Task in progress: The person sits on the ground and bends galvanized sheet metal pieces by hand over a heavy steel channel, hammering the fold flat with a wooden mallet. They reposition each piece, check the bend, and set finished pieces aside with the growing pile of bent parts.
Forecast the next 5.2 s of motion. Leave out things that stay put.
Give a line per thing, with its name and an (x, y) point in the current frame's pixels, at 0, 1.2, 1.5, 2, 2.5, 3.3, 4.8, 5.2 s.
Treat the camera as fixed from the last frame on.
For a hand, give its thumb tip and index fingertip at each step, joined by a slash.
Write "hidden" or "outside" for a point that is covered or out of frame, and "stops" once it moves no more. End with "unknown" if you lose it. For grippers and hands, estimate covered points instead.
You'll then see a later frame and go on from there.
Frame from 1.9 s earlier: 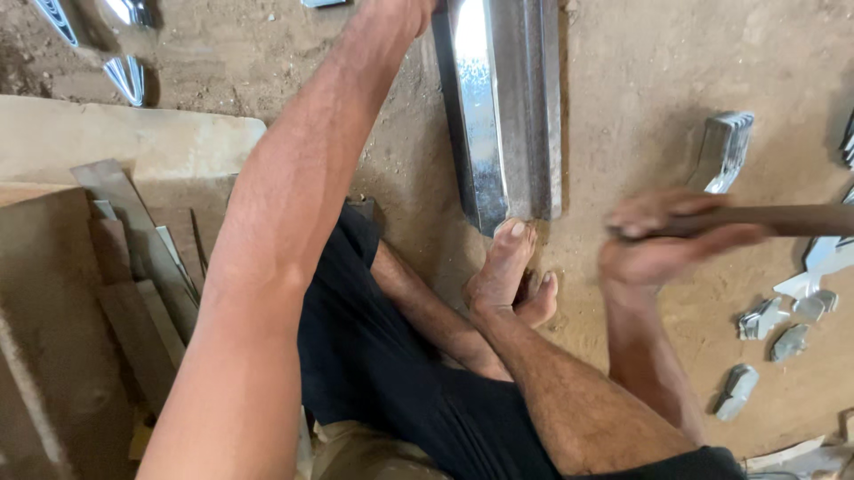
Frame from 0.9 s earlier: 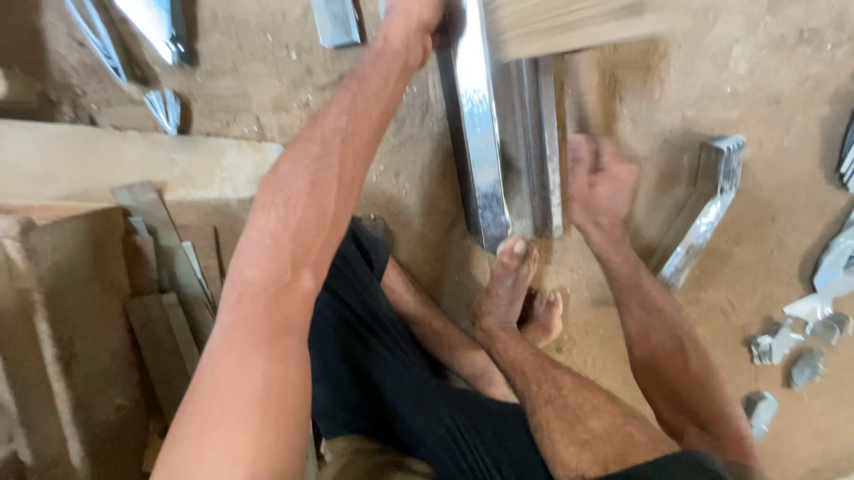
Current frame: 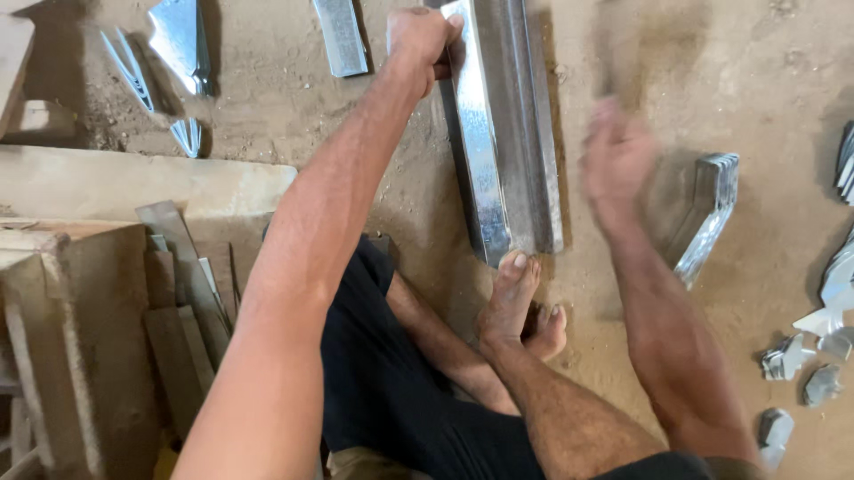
wooden mallet: (611, 47) (794, 298) (746, 191) (768, 335) (588, 215) (619, 225) (751, 287) (617, 239)
galvanized strip with folded edges: (474, 113) (466, 109) (469, 124) (472, 131) (470, 120) (669, 170) (485, 100) (492, 139)
left hand: (466, 17)/(461, 28) (473, 156)/(467, 140) (476, 156)/(468, 141) (479, 158)/(470, 144) (481, 158)/(472, 142) (582, 222)/(580, 153) (488, 59)/(476, 67) (491, 127)/(479, 120)
right hand: (628, 108)/(606, 134) (773, 275)/(721, 265) (676, 262)/(655, 263) (667, 296)/(634, 291) (596, 290)/(595, 299) (580, 186)/(548, 148) (591, 312)/(594, 306) (604, 321)/(597, 328)

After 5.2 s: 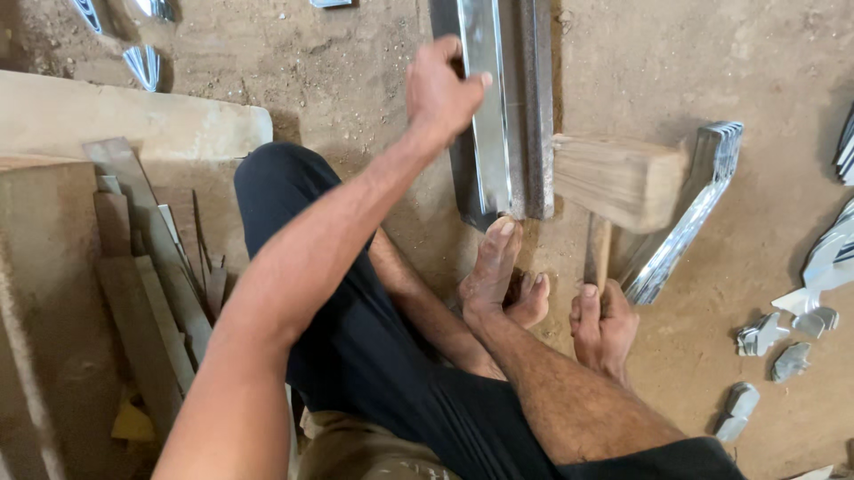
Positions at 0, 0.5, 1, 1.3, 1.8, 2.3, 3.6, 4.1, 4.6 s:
wooden mallet: (611, 200) outside outside outside outside (639, 91) (638, 100) (654, 177) (667, 239)
galvanized strip with folded edges: (486, 87) (483, 68) (486, 67) (486, 72) (487, 70) (493, 73) (491, 70) hidden hidden
left hand: (485, 73)/(473, 64) (486, 89)/(472, 84) (486, 87)/(473, 78) (487, 90)/(477, 76) (489, 91)/(476, 72) outside outside unknown
right hand: (590, 288)/(583, 295) (673, 195)/(653, 189) (688, 46)/(657, 67) (657, 57)/(638, 79) (604, 115)/(611, 130) (606, 208)/(611, 211) (617, 229)/(613, 240) (711, 285)/(694, 279) (607, 307)/(598, 312)

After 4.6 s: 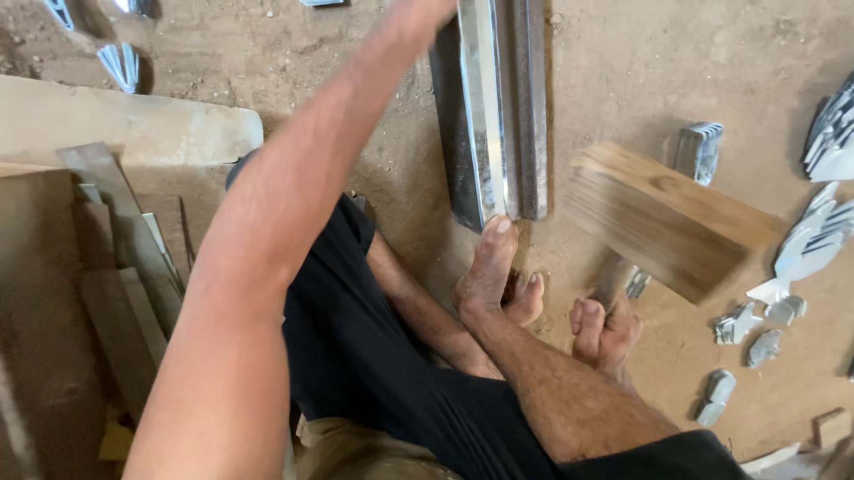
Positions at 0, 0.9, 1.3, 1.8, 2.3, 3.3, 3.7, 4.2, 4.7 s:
wooden mallet: (660, 233) (792, 319) (681, 188) (612, 170) (612, 170) (612, 170) (603, 162) (583, 37) (615, 29)
galvanized strip with folded edges: hidden (475, 67) (474, 65) (493, 88) (566, 191) (287, 90) (306, 84) (347, 77) (344, 82)
right hand: (603, 301)/(594, 306) (702, 300)/(691, 306) (595, 264)/(582, 282) (506, 207)/(533, 157) (476, 140)/(477, 120) (568, 192)/(601, 168) (581, 217)/(595, 201) (560, 161)/(553, 159) (596, 174)/(598, 147)

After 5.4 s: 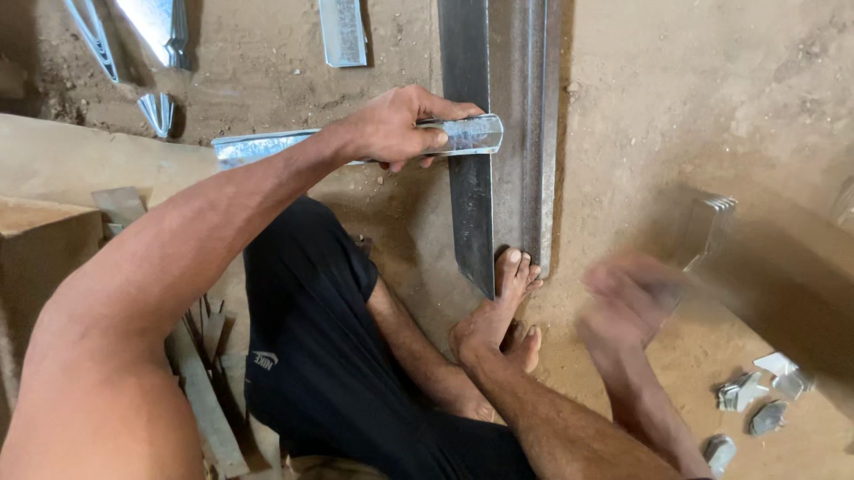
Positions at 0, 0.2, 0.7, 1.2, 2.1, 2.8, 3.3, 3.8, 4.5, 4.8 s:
wooden mallet: (774, 293) (817, 262) (800, 376) (639, 115) (665, 150) (665, 150) (661, 151) (614, 156) (677, 111) outside
galvanized strip with folded edges: (360, 143) (358, 142) (361, 144) (361, 142) (377, 220) (422, 128) (419, 122) (419, 123) (425, 117) (426, 116)
left hand: (437, 137)/(479, 107) (437, 137)/(479, 106) (438, 137)/(477, 108) (441, 140)/(478, 109) (453, 247)/(502, 217) (443, 134)/(468, 105) (443, 130)/(469, 101) (445, 128)/(470, 99) (444, 122)/(467, 97) (445, 115)/(467, 89)
right hand: (634, 282)/(635, 268) (654, 262)/(662, 273) (703, 322)/(657, 293) (628, 246)/(596, 252) (594, 254)/(602, 233) (549, 114)/(545, 112) (597, 217)/(641, 209) (576, 267)/(580, 265) (598, 246)/(597, 251) (664, 214)/(648, 237)

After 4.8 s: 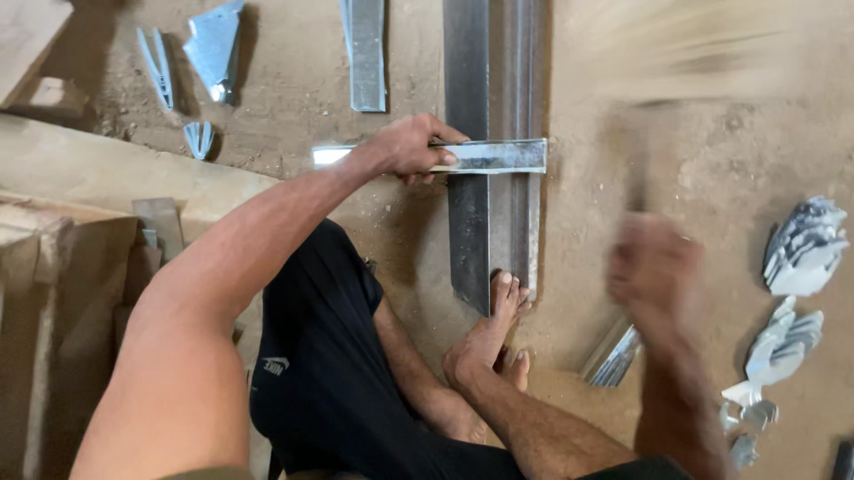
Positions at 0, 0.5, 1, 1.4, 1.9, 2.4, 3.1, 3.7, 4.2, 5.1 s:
wooden mallet: (660, 73) (626, 137) (694, 267) (573, 200) (561, 209) (561, 209) (561, 209) (561, 209) (561, 209) (562, 202)
galvanized strip with folded edges: (434, 157) (430, 157) (392, 169) (396, 164) (597, 302) (648, 316) hidden hidden hidden hidden
stack of bent metal strips: (623, 344) (623, 344) (623, 344) (623, 344) (623, 344) (623, 344) (671, 318) (712, 303) (690, 314) (690, 314)
left hand: (450, 157)/(468, 138) (450, 163)/(470, 146) (390, 173)/(406, 159) (389, 164)/(403, 152) (542, 289)/(555, 281) (476, 197)/(478, 191) (463, 169)/(467, 168) (461, 171)/(465, 170) (485, 184)/(484, 184) (370, 5)/outside
right hand: (631, 240)/(620, 261) (607, 227)/(584, 252) (636, 295)/(592, 292) (568, 267)/(582, 266) (647, 286)/(643, 275) (646, 284)/(690, 282) (616, 308)/(657, 317) (677, 301)/(710, 304) (560, 260)/(585, 247) (550, 249)/(569, 240)

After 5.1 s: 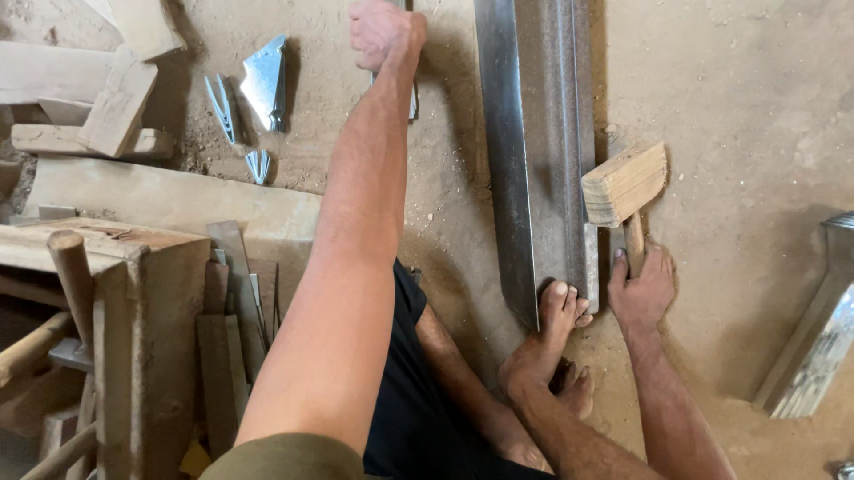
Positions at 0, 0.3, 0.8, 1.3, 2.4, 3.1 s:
wooden mallet: (627, 196) (629, 198) (628, 197) (630, 197) (608, 208) (608, 208)
stack of flat metal strips: (394, 47) (406, 89) (414, 149) (427, 163) stops
small bunch of flat metal strips: hidden hidden hidden (406, 134) (537, 239) (536, 249)
left hand: (401, 15)/(359, 13) (419, 74)/(377, 57) (436, 138)/(396, 113) (426, 136)/(390, 117) (554, 250)/(570, 183) (552, 252)/(565, 206)
right hand: (620, 250)/(643, 239) (620, 249)/(643, 239) (621, 252)/(643, 244) (621, 252)/(643, 245) (514, 326)/(534, 277) (516, 325)/(533, 278)

